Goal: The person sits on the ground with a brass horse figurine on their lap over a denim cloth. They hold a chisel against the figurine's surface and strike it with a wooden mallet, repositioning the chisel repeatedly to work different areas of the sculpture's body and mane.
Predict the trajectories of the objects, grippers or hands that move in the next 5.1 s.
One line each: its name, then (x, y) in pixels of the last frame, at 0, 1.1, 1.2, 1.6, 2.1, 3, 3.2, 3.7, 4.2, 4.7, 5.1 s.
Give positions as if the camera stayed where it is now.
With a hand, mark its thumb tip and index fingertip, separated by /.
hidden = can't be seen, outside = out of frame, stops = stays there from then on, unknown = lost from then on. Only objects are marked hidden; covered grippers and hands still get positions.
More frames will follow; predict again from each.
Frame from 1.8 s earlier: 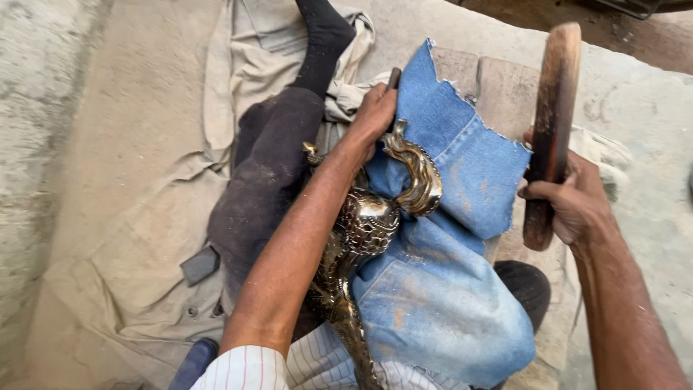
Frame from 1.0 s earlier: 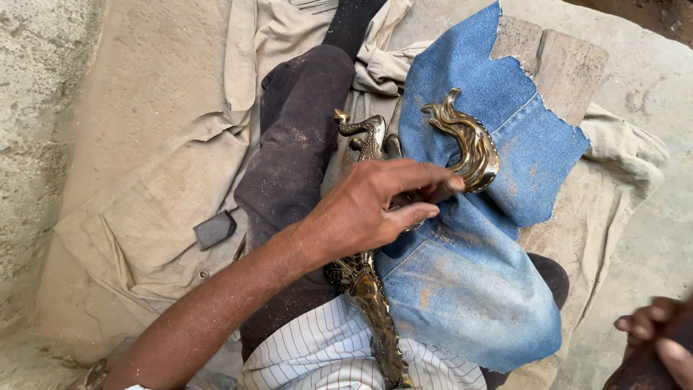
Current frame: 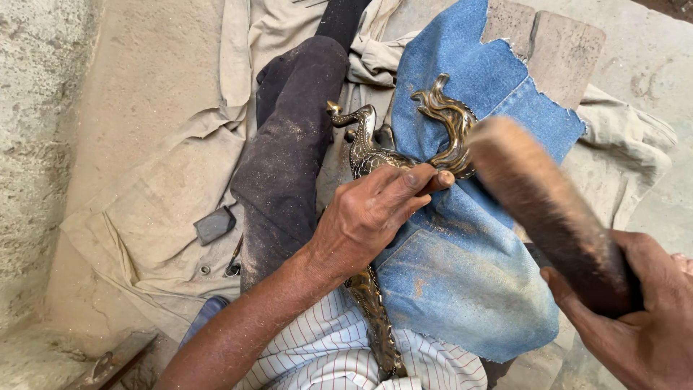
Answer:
dark wooden mallet: (558, 222) (596, 191) (540, 224) (583, 204) (527, 231) (557, 231) (546, 232) (539, 233) (618, 249) (530, 254) (637, 324)
small brown chisel: (431, 183) (427, 180) (428, 181) (432, 179) (430, 183) (445, 187) (449, 187) (449, 187) (452, 186) (451, 199) (456, 183)
left hand: (426, 204)/(433, 168) (423, 199)/(432, 166) (424, 200)/(433, 167) (423, 199)/(432, 159) (423, 201)/(438, 158) (429, 204)/(453, 167) (432, 204)/(460, 164) (433, 208)/(466, 166) (434, 206)/(466, 167) (432, 208)/(463, 183) (440, 205)/(462, 172)
right hand: (554, 282)/(588, 249) (565, 271)/(602, 254) (563, 278)/(591, 257) (555, 274)/(588, 252) (548, 280)/(585, 264) (553, 292)/(580, 275) (551, 293)/(585, 275) (548, 293)/(585, 281) (545, 292)/(572, 280) (525, 303)/(561, 290) (555, 319)/(573, 316)

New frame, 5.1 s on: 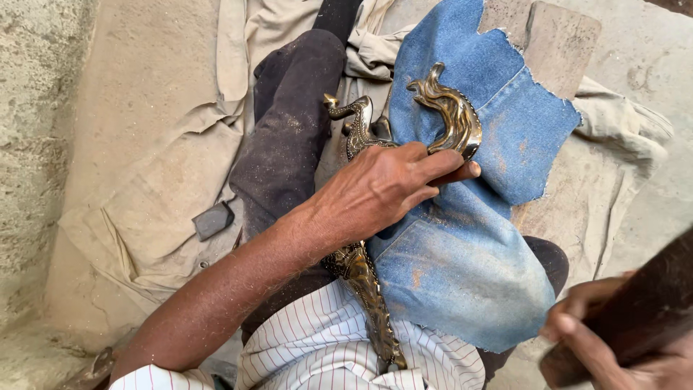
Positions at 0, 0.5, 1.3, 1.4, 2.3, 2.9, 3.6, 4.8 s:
dark wooden mallet: (633, 314) (590, 231) (536, 243) (596, 236) (618, 262) (665, 254) (692, 139) outside
small brown chisel: (453, 175) (451, 178) (448, 181) (454, 181) (433, 200) (401, 146) (441, 144) (450, 148)
left hand: (437, 197)/(459, 164) (436, 197)/(465, 163) (437, 199)/(469, 163) (438, 199)/(469, 167) (424, 195)/(442, 179) (402, 174)/(409, 127) (439, 174)/(441, 117) (443, 181)/(454, 122)
right hand: (553, 311)/(570, 307) (546, 303)/(582, 282) (539, 302)/(572, 277) (536, 298)/(572, 275) (534, 311)/(559, 300) (570, 321)/(600, 284) outside outside/(692, 174)

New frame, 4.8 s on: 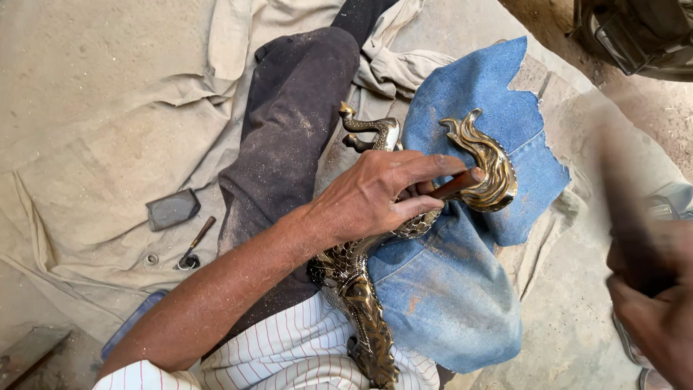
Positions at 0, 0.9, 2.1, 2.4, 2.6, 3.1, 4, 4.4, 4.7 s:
dark wooden mallet: (628, 211) (566, 219) (671, 224) (652, 198) (609, 208) (657, 240) (568, 206) (655, 232) (658, 254)
right hand: (621, 273)/(620, 240) (608, 270)/(623, 232) (614, 260)/(627, 245) (605, 263)/(616, 254) (601, 274)/(610, 249) (587, 266)/(617, 237) (579, 271)/(604, 247) (581, 267)/(605, 245) (588, 260)/(609, 244)

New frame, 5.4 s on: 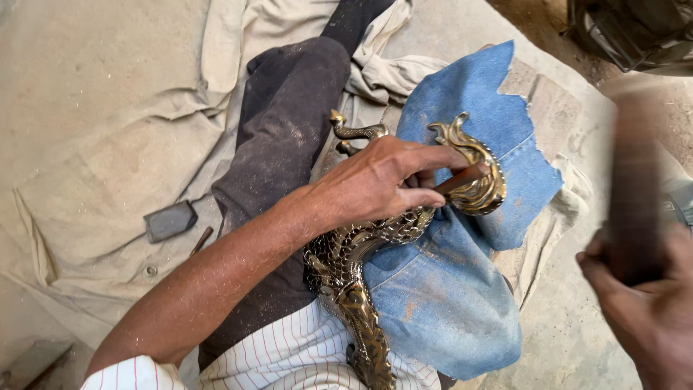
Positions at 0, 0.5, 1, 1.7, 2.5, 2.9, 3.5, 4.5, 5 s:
dark wooden mallet: (637, 190) (591, 194) (562, 209) (563, 207) (509, 259) (479, 216) (490, 210) (551, 283) (501, 303)
small brown chisel: (458, 181) (459, 179) (458, 179) (457, 173) (362, 200) (270, 170) (307, 177) (411, 206) (429, 227)
left hand: (442, 210)/(471, 163) (442, 210)/(473, 165) (443, 208)/(475, 163) (441, 194)/(470, 151) (367, 222)/(364, 181) (278, 186)/(266, 158) (321, 191)/(315, 159) (404, 225)/(432, 200) (411, 228)/(448, 224)
right hand: (587, 267)/(608, 247) (579, 259)/(592, 236) (585, 257)/(600, 238) (589, 267)/(602, 247) (426, 262)/(437, 262) (414, 233)/(417, 234) (423, 232)/(425, 231) (473, 312)/(477, 300) (428, 336)/(454, 318)

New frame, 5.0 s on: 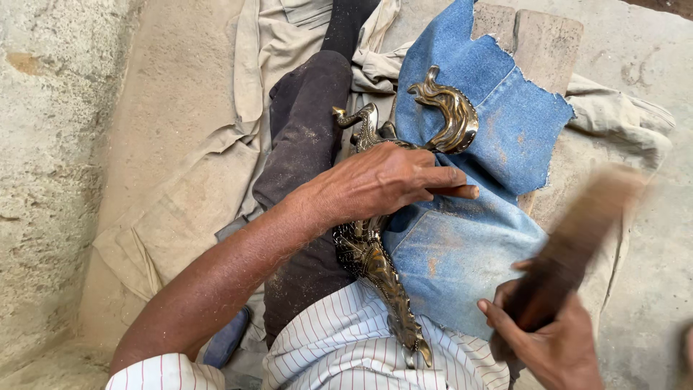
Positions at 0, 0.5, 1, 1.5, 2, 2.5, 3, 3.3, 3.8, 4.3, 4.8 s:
dark wooden mallet: (565, 262) (527, 258) (544, 271) (527, 264) (564, 270) (623, 296) (584, 273) (537, 260) (578, 265) (620, 271) (577, 262)
small brown chisel: (450, 191) (455, 199) (458, 198) (458, 199) (458, 195) (462, 194) (463, 194) (462, 193) (465, 188) stops
left hand: (433, 196)/(469, 182) (436, 201)/(481, 191) (435, 197)/(483, 188) (437, 199)/(477, 185) (437, 204)/(480, 185) (435, 205)/(480, 184) (439, 202)/(481, 183) (437, 201)/(485, 179) (440, 203)/(482, 177) (442, 202)/(483, 177) (442, 202)/(486, 173)
right hand: (486, 310)/(513, 288) (496, 304)/(526, 293) (510, 316)/(538, 306) (506, 320)/(531, 317) (513, 312)/(537, 304) (524, 299)/(547, 295) (519, 304)/(540, 303) (520, 308)/(545, 293) (516, 302)/(539, 297) (530, 298)/(549, 288) (537, 307)/(557, 300)

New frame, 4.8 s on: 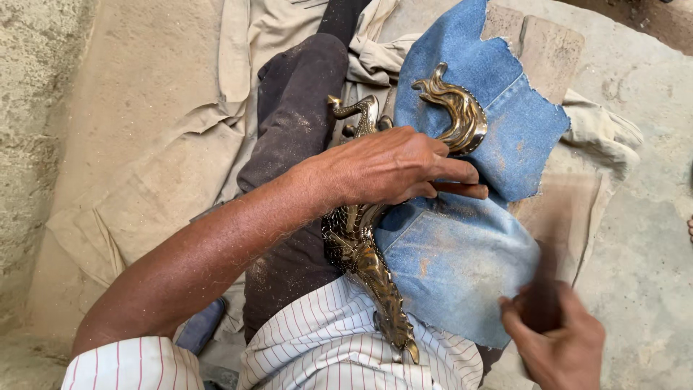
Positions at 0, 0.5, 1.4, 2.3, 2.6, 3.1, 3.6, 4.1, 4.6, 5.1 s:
dark wooden mallet: (550, 265) (602, 299) (573, 262) (579, 307) (550, 285) (534, 266) (568, 279) (514, 262) (560, 281) (601, 294)
small brown chisel: (457, 188) (459, 188) (457, 187) (451, 192) (448, 199) (447, 202) (450, 202) (450, 200) (454, 200) (457, 197)
left hand: (432, 202)/(478, 176) (432, 197)/(477, 172) (432, 199)/(475, 174) (433, 203)/(464, 184) (436, 208)/(468, 194) (438, 211)/(470, 203) (444, 211)/(471, 202) (444, 206)/(476, 198) (452, 208)/(473, 197) (445, 200)/(480, 194)
right hand: (510, 306)/(529, 300) (517, 292)/(536, 287) (495, 294)/(512, 283) (503, 329)/(532, 294) (479, 323)/(503, 309) (494, 311)/(521, 300) (494, 304)/(518, 298) (493, 308)/(521, 297) (495, 306)/(518, 305) (504, 300)/(530, 294)

